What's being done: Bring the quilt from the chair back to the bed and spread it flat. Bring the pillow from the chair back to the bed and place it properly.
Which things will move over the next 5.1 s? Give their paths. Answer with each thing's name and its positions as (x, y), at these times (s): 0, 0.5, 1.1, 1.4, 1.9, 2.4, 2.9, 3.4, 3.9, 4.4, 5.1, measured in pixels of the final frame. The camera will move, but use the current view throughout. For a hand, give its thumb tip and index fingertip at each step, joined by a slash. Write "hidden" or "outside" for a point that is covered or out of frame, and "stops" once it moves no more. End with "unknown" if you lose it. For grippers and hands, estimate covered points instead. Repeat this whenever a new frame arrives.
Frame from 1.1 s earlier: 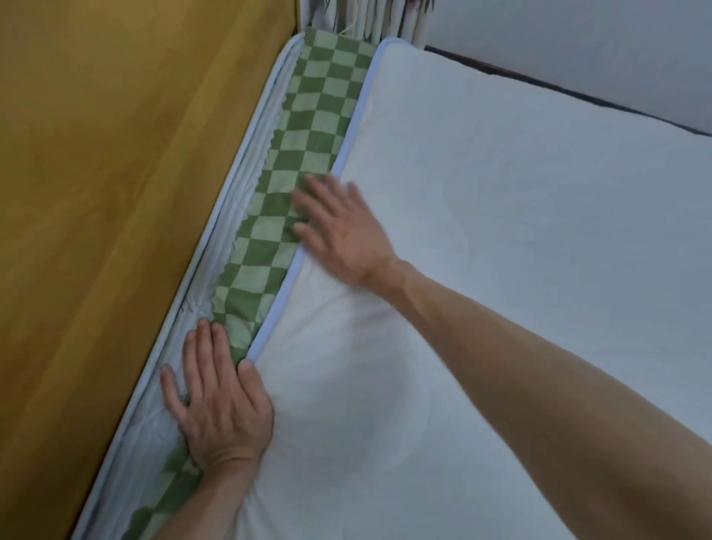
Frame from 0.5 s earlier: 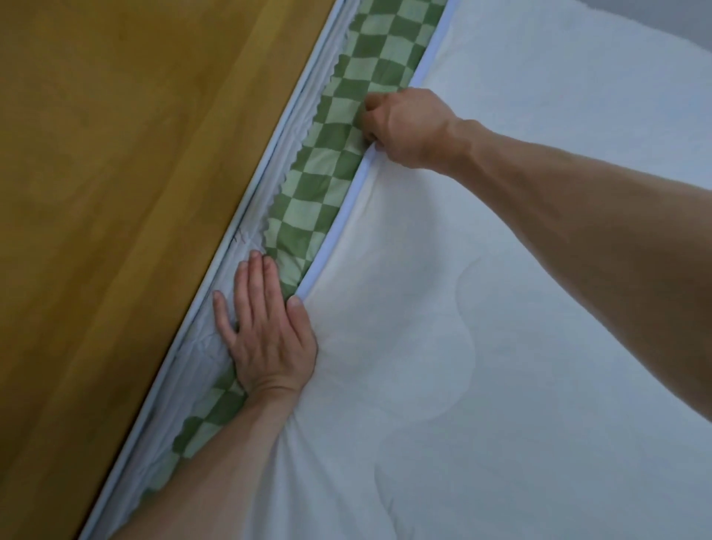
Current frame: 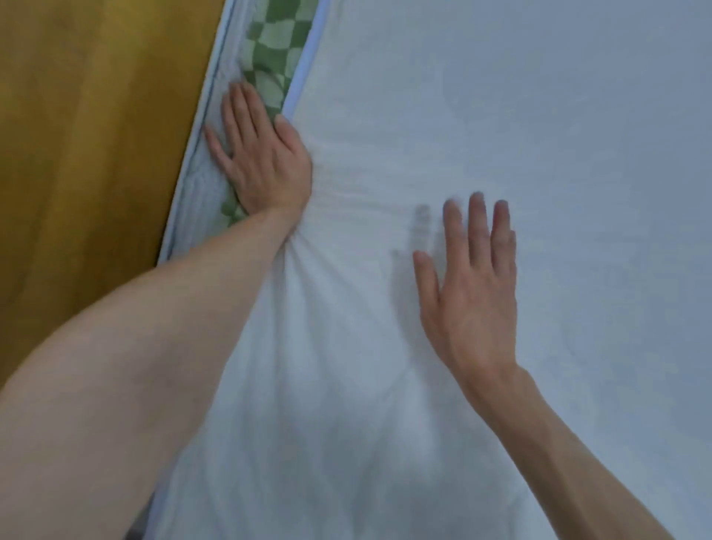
white quilt with blue trim: (478, 223) (446, 516) outside outside outside outside stops
left hand: (277, 118)/(241, 87) outside outside outside outside outside unknown
right hand: (426, 255)/(456, 210) outside outside outside outside unknown

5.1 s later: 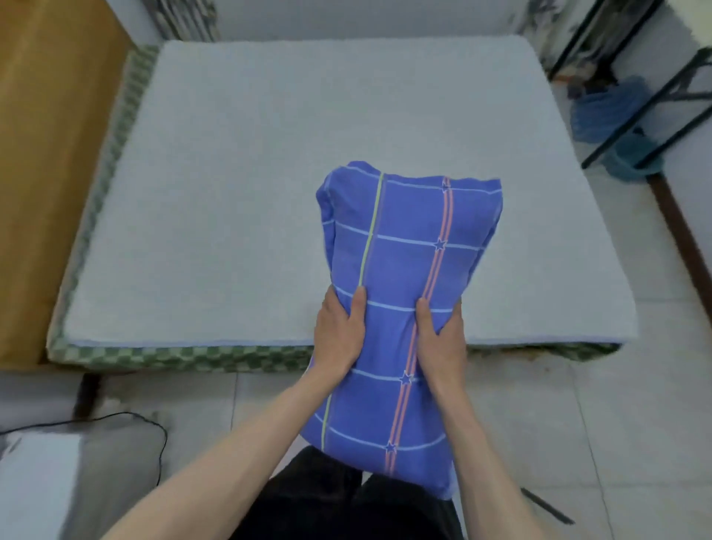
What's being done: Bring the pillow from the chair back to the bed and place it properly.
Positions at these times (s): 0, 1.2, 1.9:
blue plaid pillow: (395, 317) (82, 142) (103, 148)
left hand: (360, 286)/(342, 280) (52, 118)/(44, 128) (97, 144)/(82, 135)
right hand: (424, 298)/(450, 284) (84, 118)/(109, 119) (119, 149)/(134, 156)

